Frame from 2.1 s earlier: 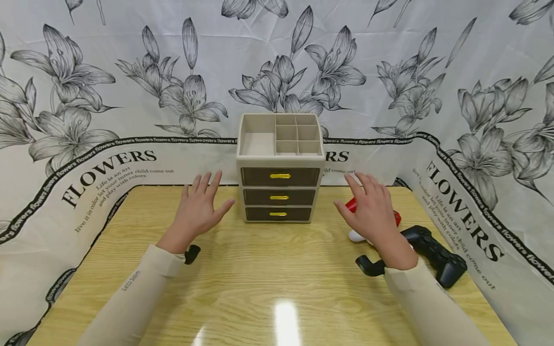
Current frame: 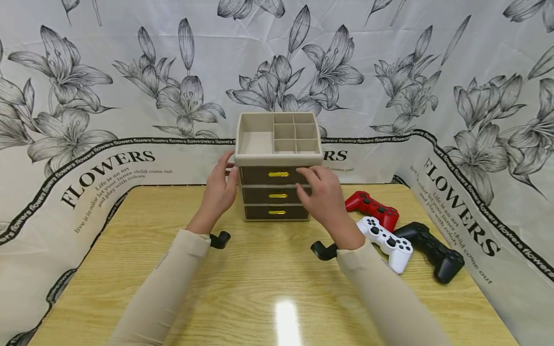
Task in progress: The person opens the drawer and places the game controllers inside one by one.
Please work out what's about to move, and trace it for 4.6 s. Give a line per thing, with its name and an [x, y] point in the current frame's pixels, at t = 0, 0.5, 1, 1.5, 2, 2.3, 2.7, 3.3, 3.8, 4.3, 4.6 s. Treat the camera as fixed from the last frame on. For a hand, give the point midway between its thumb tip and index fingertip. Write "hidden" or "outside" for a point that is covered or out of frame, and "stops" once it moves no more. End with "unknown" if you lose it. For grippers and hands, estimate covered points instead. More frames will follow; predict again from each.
translucent gray drawer with gold handle: [278, 175] [278, 175] [278, 175] [280, 176] [280, 175] [280, 176] [280, 179] [281, 184] [282, 187] [283, 191] [284, 194]
right hand: [305, 177] [297, 176] [294, 176] [287, 176] [287, 173] [288, 172] [288, 176] [289, 183] [290, 188] [290, 194] [292, 197]

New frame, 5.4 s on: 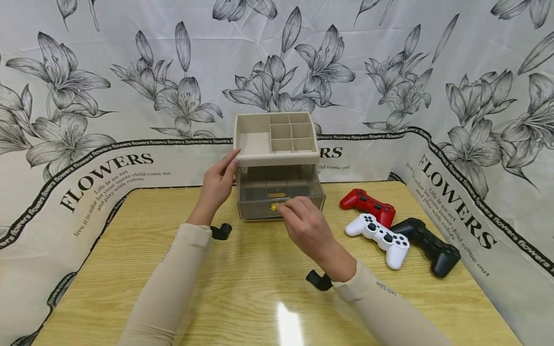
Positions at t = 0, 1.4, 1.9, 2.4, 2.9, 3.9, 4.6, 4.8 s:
right hand: [287, 207] [318, 218] [345, 218] [356, 219] [363, 219] [378, 227] [384, 233] [384, 232]

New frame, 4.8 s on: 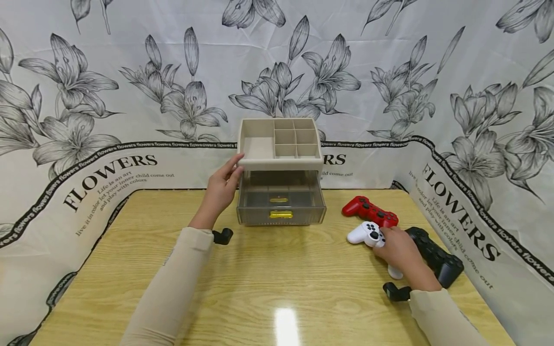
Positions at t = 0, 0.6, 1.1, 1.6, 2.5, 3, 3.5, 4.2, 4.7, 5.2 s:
white game controller: [383, 241] [380, 238] [374, 221] [371, 207] [369, 178] [363, 164] [347, 159] [319, 157] [301, 159] [290, 165]
right hand: [386, 240] [382, 235] [375, 219] [372, 204] [371, 177] [365, 164] [347, 158] [320, 156] [303, 157] [292, 163]

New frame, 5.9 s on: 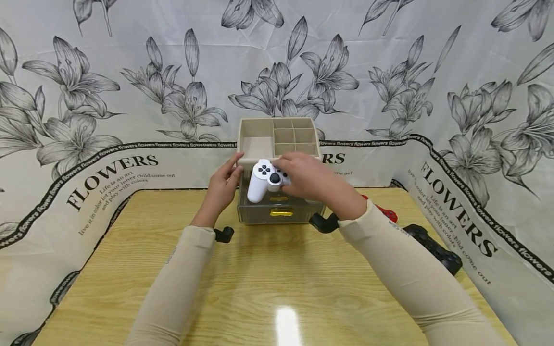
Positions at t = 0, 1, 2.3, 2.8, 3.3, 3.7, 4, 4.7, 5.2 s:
white game controller: [285, 177] [283, 188] [280, 193] [278, 189] stops
right hand: [286, 176] [286, 190] [286, 190] [291, 197] [291, 208] [289, 215] [287, 217] [288, 213] [288, 208]

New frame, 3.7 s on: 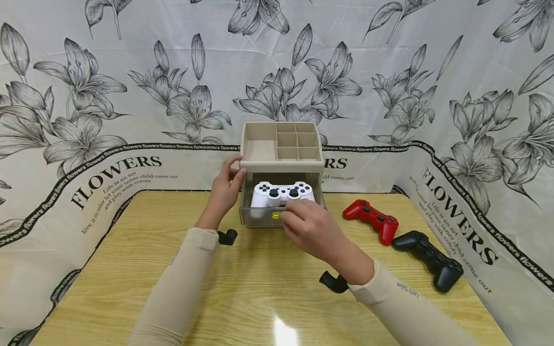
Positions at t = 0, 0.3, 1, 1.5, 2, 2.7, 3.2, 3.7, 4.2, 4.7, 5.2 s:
translucent gray drawer with gold handle: [282, 210] [283, 210] [283, 210] [283, 206] [283, 201] [283, 194] [282, 189] [282, 184] stops
right hand: [292, 218] [290, 220] [291, 216] [290, 210] [291, 204] [291, 195] [291, 191] [290, 185] [290, 181] [291, 180] [295, 183]

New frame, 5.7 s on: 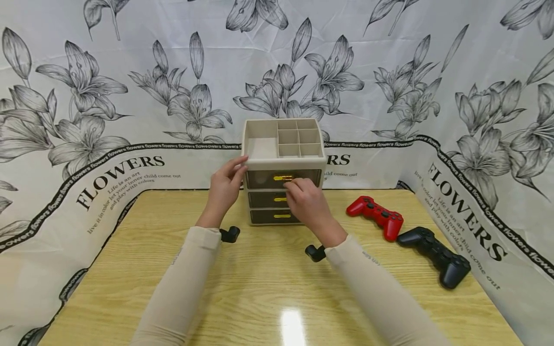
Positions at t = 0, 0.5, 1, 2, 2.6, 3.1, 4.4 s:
translucent gray drawer with gold handle: [283, 200] [283, 200] [283, 199] [282, 199] [282, 204] [282, 209] [283, 218]
right hand: [295, 188] [291, 196] [287, 199] [288, 197] [286, 202] [286, 208] [289, 221]

